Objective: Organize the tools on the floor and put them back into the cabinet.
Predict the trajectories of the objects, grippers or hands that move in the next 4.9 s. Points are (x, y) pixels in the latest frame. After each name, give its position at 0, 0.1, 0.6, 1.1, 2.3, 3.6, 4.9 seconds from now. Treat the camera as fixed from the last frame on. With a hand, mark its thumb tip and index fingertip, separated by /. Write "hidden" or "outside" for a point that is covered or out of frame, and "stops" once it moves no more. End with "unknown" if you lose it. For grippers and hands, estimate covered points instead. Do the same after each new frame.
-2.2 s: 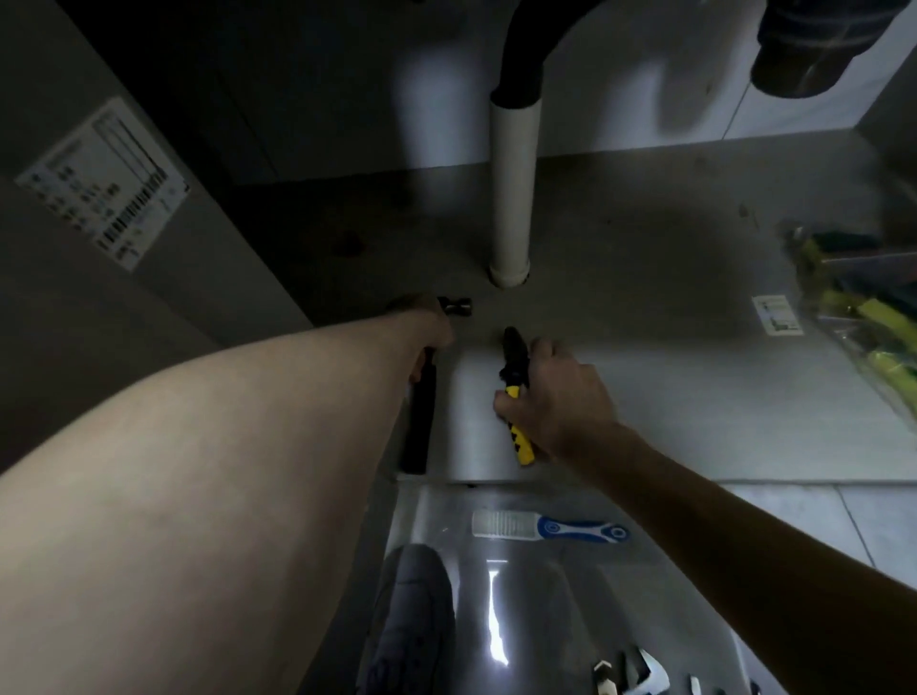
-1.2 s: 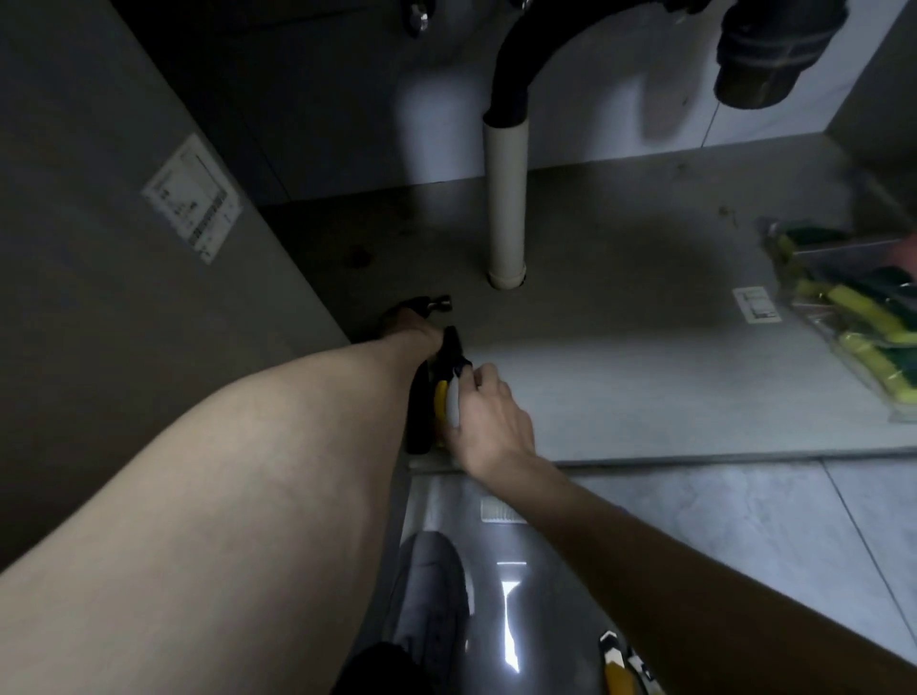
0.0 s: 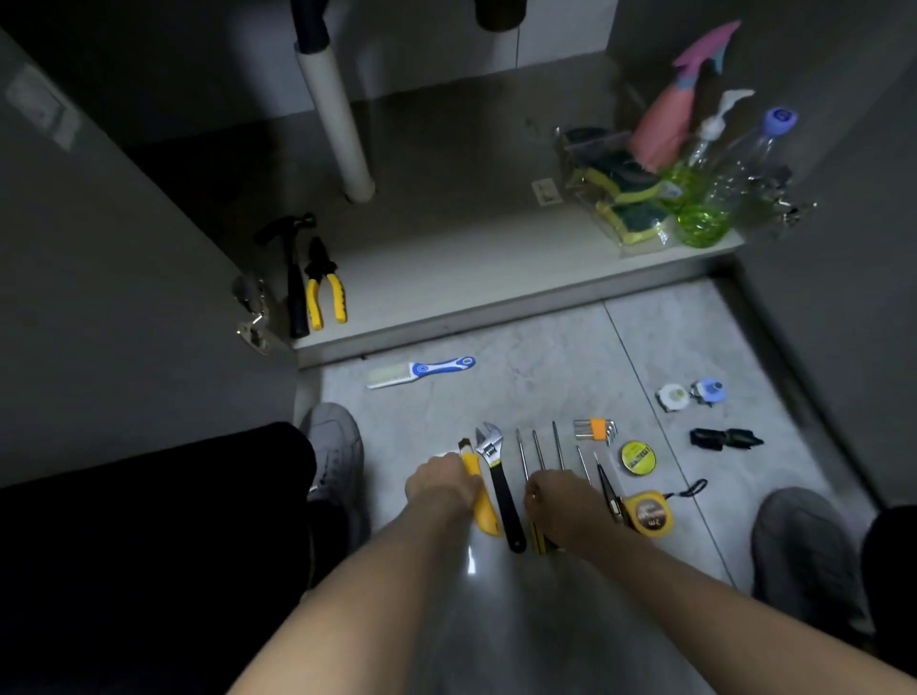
yellow utility knife: (479, 489) (478, 488) (458, 489) (397, 332) (357, 275) stops
adjustable wrench: (500, 484) (500, 484) (500, 488) (500, 475) (407, 259) (374, 264) (374, 264)
medium yellow striped screwdriver: (529, 492) (529, 492) (529, 492) (529, 492) (529, 492) (529, 492) (487, 416)
left hand: (471, 476)/(458, 474) (483, 486)/(460, 488) (475, 495)/(451, 497) (403, 351)/(384, 347) (361, 280)/(338, 280) (412, 293)/(411, 292) (476, 424)/(471, 439)
right hand: (535, 499)/(534, 503) (528, 504)/(532, 511) (492, 483)/(503, 471) (483, 478)/(504, 464) (393, 264)/(409, 267) (509, 368)/(498, 371) (534, 512)/(540, 487)

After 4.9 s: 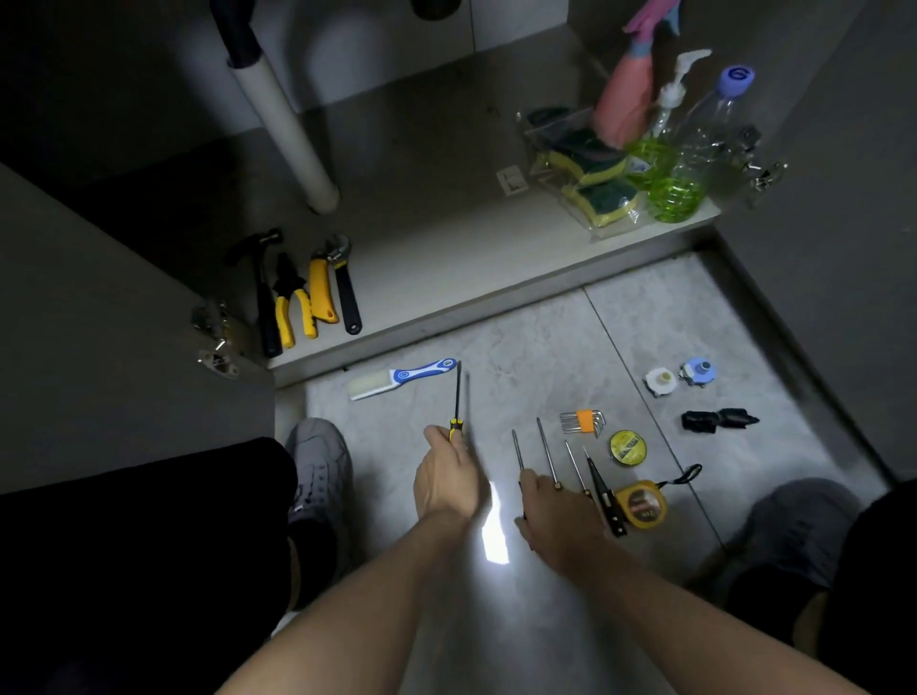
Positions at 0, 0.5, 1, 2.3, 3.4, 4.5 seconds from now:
medium yellow striped screwdriver: (456, 423) (376, 260) (366, 268) (366, 286) stops
black and yellow grip screwdriver: (523, 473) (465, 371) (412, 260) (378, 265) (392, 277) (392, 277)
long yellow striped screwdriver: (550, 461) (550, 461) (550, 461) (550, 461) (550, 461) (454, 321)
small yellow striped screwdriver: (577, 473) (577, 473) (577, 473) (577, 473) (577, 473) (514, 358)
left hand: (453, 430)/(449, 445) (376, 273)/(361, 270) (372, 281)/(357, 276) (339, 311)/(334, 318) (549, 489)/(534, 495) (459, 332)/(450, 337)
right hand: (521, 513)/(527, 486) (457, 408)/(473, 373) (410, 281)/(429, 262) (375, 284)/(381, 269) (599, 476)/(603, 483) (519, 376)/(521, 373)

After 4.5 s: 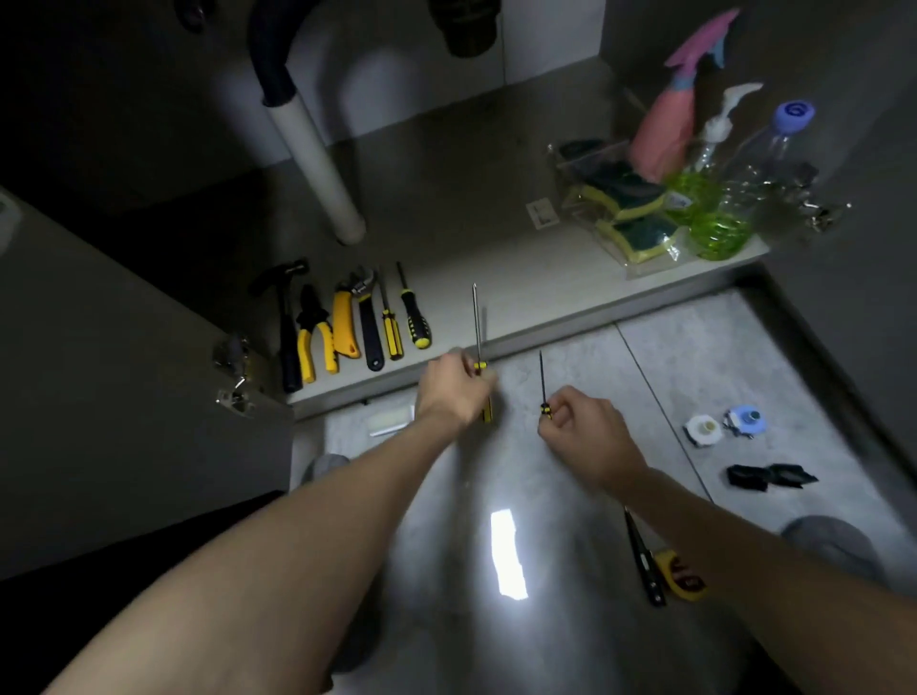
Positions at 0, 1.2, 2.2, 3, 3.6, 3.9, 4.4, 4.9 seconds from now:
long yellow striped screwdriver: (480, 361) (440, 309) stops
small yellow striped screwdriver: (545, 404) (477, 296) (455, 302) stops
black voltage tester pen: (645, 560) (645, 560) (645, 560) (646, 560) (580, 456) (470, 292) (473, 288) (481, 301)
yellow tape measure: (683, 576) (683, 576) (683, 576) (681, 569) (669, 428) (618, 193) (521, 286) (508, 300)
left hand: (485, 373)/(476, 378) (448, 298)/(431, 300) (493, 374)/(488, 389) (655, 537)/(620, 542) (584, 439)/(576, 440) (485, 259)/(464, 253) (488, 273)/(479, 250) (488, 286)/(472, 272)
right hand: (549, 423)/(552, 419) (474, 306)/(487, 304) (579, 394)/(584, 413) (675, 591)/(687, 537) (660, 464)/(675, 403) (607, 227)/(616, 177) (508, 303)/(518, 267) (493, 314)/(506, 280)

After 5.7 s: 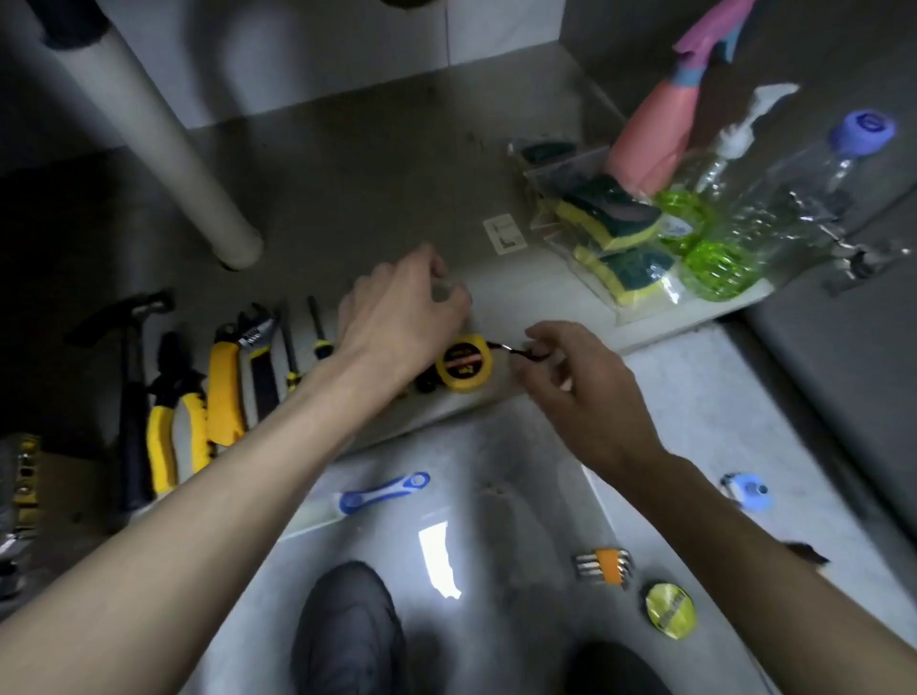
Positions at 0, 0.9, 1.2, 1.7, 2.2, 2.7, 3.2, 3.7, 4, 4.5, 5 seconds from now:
hex key set in orange holder: (606, 566) (616, 566) (601, 507) (458, 255) (437, 268) (434, 272) stops
electrical tape roll with yellow-green label: (669, 609) (665, 601) (683, 547) (596, 377) (457, 286) (444, 308) stops
blue and white brush: (354, 502) (354, 502) (354, 502) (354, 502) (354, 502) (354, 502) (354, 502) (359, 500) (439, 502) (531, 511) (540, 519)
black plastic fitting: (807, 553) (807, 553) (807, 553) (807, 553) (807, 553) (807, 553) (807, 553) (807, 553) (807, 553) (760, 566) (679, 542)
left hand: (460, 283)/(445, 275) (622, 583)/(620, 546) (611, 530)/(605, 492) (462, 281)/(462, 240) (444, 279)/(437, 258) (431, 280)/(433, 262) (448, 317)/(467, 301) (379, 508)/(390, 465) (475, 528)/(488, 503) (529, 547)/(526, 532) (555, 533)/(535, 547)
right hand: (515, 360)/(524, 337) (644, 620)/(657, 563) (653, 561)/(669, 518) (580, 403)/(591, 352) (432, 301)/(463, 290) (449, 307)/(460, 304) (529, 338)/(515, 330) (542, 475)/(537, 466) (680, 495)/(674, 473) (761, 592)/(753, 555) (659, 530)/(666, 541)

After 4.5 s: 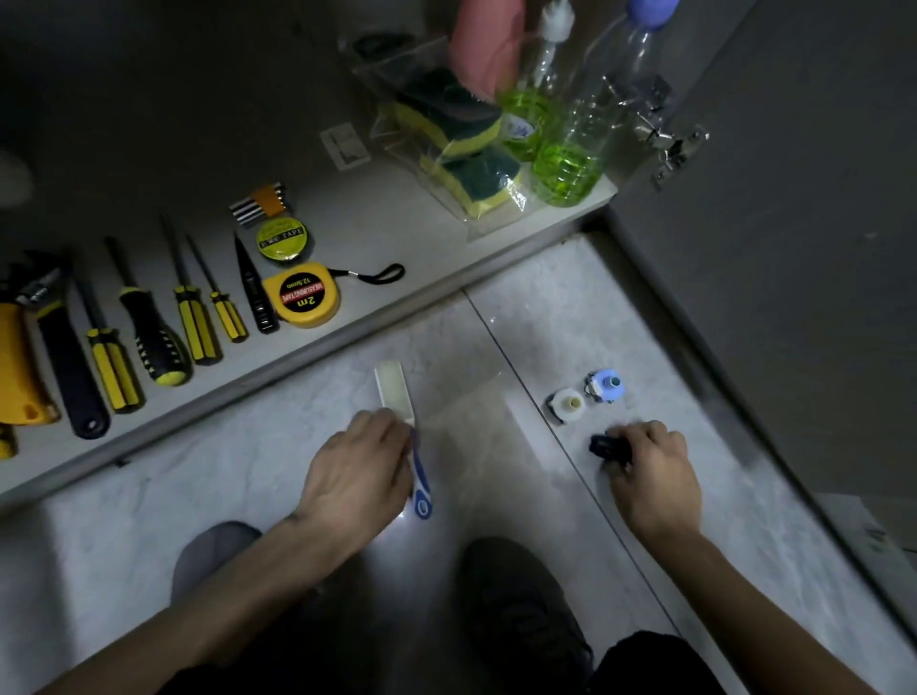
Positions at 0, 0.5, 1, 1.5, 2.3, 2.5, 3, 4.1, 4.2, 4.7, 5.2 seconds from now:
blue and white brush: (405, 437) (416, 443) (383, 194) (405, 203) (399, 185) stops
black plastic fitting: (616, 449) (531, 440) (505, 257) (465, 227) (372, 201) (373, 206) (383, 209) (383, 209) (383, 209) (383, 209) hidden
white valve cartridge: (567, 404) (567, 404) (567, 404) (567, 404) (567, 404) (567, 404) (567, 404) (481, 326) (425, 255) (336, 193) (323, 193)
blue valve cartridge: (605, 384) (605, 384) (605, 384) (605, 384) (605, 384) (605, 384) (605, 384) (576, 349) (551, 319) (429, 241) (344, 237)
left hand: (408, 471)/(402, 458) (432, 454)/(414, 470) (405, 219)/(394, 244) (415, 223)/(404, 232) (273, 165)/(283, 180) (267, 192)/(279, 214) (492, 350)/(488, 346) (496, 343)/(493, 308) (444, 273)/(439, 238) (351, 212)/(337, 193) (190, 238)/(211, 254)
right hand: (618, 470)/(613, 440) (519, 433)/(524, 441) (499, 238)/(496, 234) (459, 204)/(475, 217) (371, 202)/(390, 190) (368, 211)/(394, 205) (592, 378)/(585, 349) (554, 354)/(565, 328) (530, 326)/(542, 296) (402, 260)/(419, 227) (320, 243)/(339, 218)

